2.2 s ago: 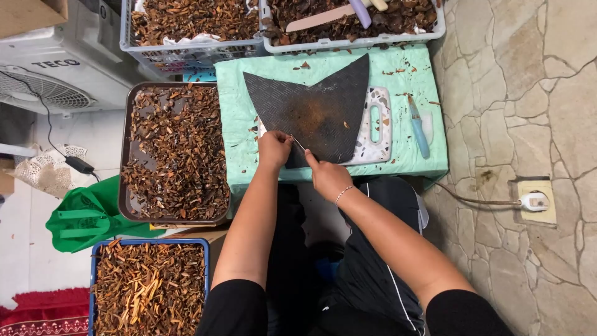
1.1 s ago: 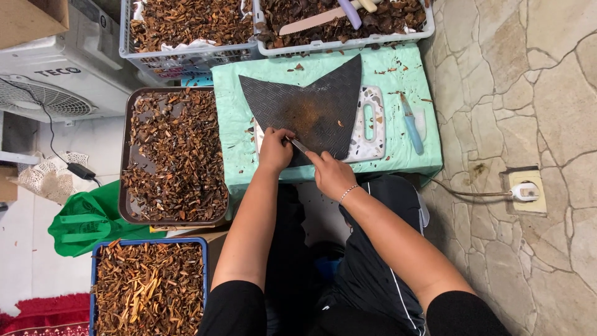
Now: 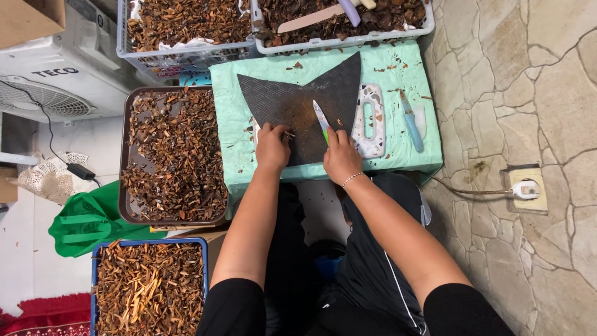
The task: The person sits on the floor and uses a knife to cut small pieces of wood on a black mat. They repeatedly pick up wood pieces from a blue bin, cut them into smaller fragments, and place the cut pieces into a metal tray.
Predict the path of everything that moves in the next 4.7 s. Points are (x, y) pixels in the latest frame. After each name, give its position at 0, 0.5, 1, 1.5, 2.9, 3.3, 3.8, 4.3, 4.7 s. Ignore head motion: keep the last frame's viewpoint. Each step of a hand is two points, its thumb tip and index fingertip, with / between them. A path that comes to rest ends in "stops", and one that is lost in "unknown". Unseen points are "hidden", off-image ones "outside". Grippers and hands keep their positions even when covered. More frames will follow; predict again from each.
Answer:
green-handled paring knife: (325, 126) (326, 128) (327, 129) (327, 127) (347, 127) (348, 130) (335, 138) stops
left hand: (286, 139)/(287, 131) (288, 137)/(285, 136) (285, 139)/(284, 137) (248, 167)/(248, 164) (288, 163)/(298, 149) (316, 134)/(318, 132) (314, 137)/(316, 133) (317, 136)/(321, 133) (317, 138)/(322, 134)
right hand: (331, 150)/(329, 129) (330, 154)/(332, 131) (331, 156)/(332, 133) (333, 157)/(335, 134) (351, 151)/(352, 131) (353, 152)/(353, 134) (343, 156)/(341, 140) stops

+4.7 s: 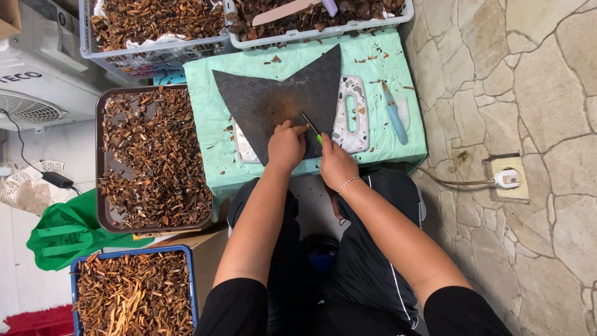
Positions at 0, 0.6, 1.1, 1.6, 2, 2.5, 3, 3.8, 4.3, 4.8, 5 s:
green-handled paring knife: (317, 134) (316, 134) (317, 134) (314, 134) (311, 136) (316, 131) (321, 120) stops
small brown wood piece: (307, 128) (307, 129) (307, 128) (296, 132) (297, 132) (298, 131) hidden hidden hidden hidden hidden
left hand: (301, 135)/(305, 131) (299, 137)/(306, 132) (298, 137)/(305, 133) (295, 135)/(294, 130) (297, 138)/(303, 130) (294, 133)/(290, 126) (302, 138)/(302, 134) (303, 140)/(304, 135) (240, 190)/(238, 186) (128, 334)/(120, 324) outside/(126, 331)

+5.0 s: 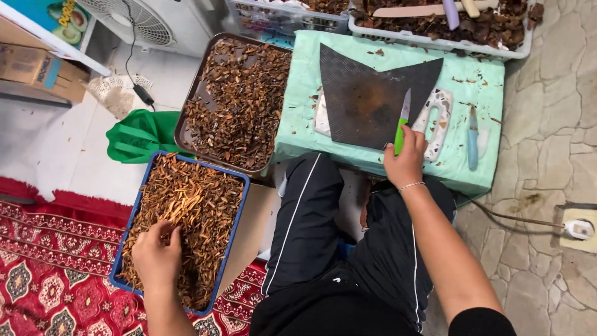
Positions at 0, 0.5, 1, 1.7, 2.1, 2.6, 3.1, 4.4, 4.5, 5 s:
green-handled paring knife: (403, 120) (403, 120) (403, 120) (403, 120) (403, 120) (403, 119) (401, 120) (389, 127) (388, 127) (385, 130)
small brown wood piece: hidden hidden hidden hidden (215, 112) (306, 102) (377, 120) (382, 122) stops
left hand: (178, 232)/(172, 225) (160, 220)/(160, 206) (215, 137)/(214, 129) (230, 123)/(228, 117) (219, 109)/(220, 108) (313, 101)/(319, 93) (376, 126)/(379, 115) (380, 122)/(380, 121) stops
right hand: (391, 143)/(401, 127) (403, 149)/(412, 133) (403, 145)/(409, 130) (402, 143)/(409, 129) (400, 143)/(407, 129) (390, 141)/(406, 123) (397, 141)/(406, 121) (387, 148)/(391, 127) (385, 149)/(390, 129) (383, 152)/(387, 131)

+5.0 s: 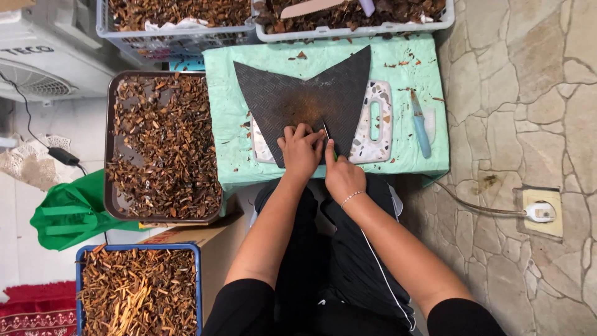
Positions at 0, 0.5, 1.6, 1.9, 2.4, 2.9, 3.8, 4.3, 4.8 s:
green-handled paring knife: (329, 141) (328, 137) (334, 155) (335, 153) (339, 156) (339, 146) (332, 147) (329, 145) (328, 144)
right hand: (334, 167)/(331, 142) (334, 166)/(330, 139) (338, 182)/(335, 157) (340, 175)/(336, 152) (344, 173)/(340, 152) (343, 164)/(339, 144) (334, 168)/(331, 145) stops

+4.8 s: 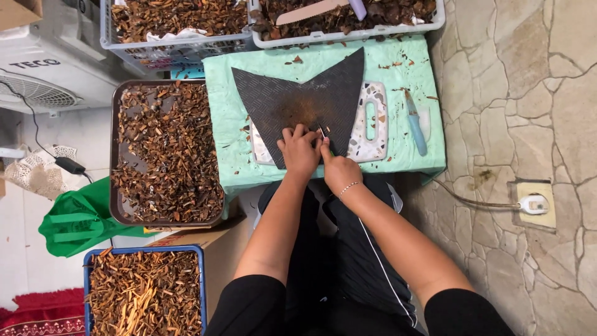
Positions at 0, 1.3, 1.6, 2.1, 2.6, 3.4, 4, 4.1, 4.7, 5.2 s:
right hand: (333, 166)/(325, 144) (336, 170)/(332, 149) (334, 170)/(328, 148) (340, 172)/(337, 150) (338, 169)/(333, 147) stops

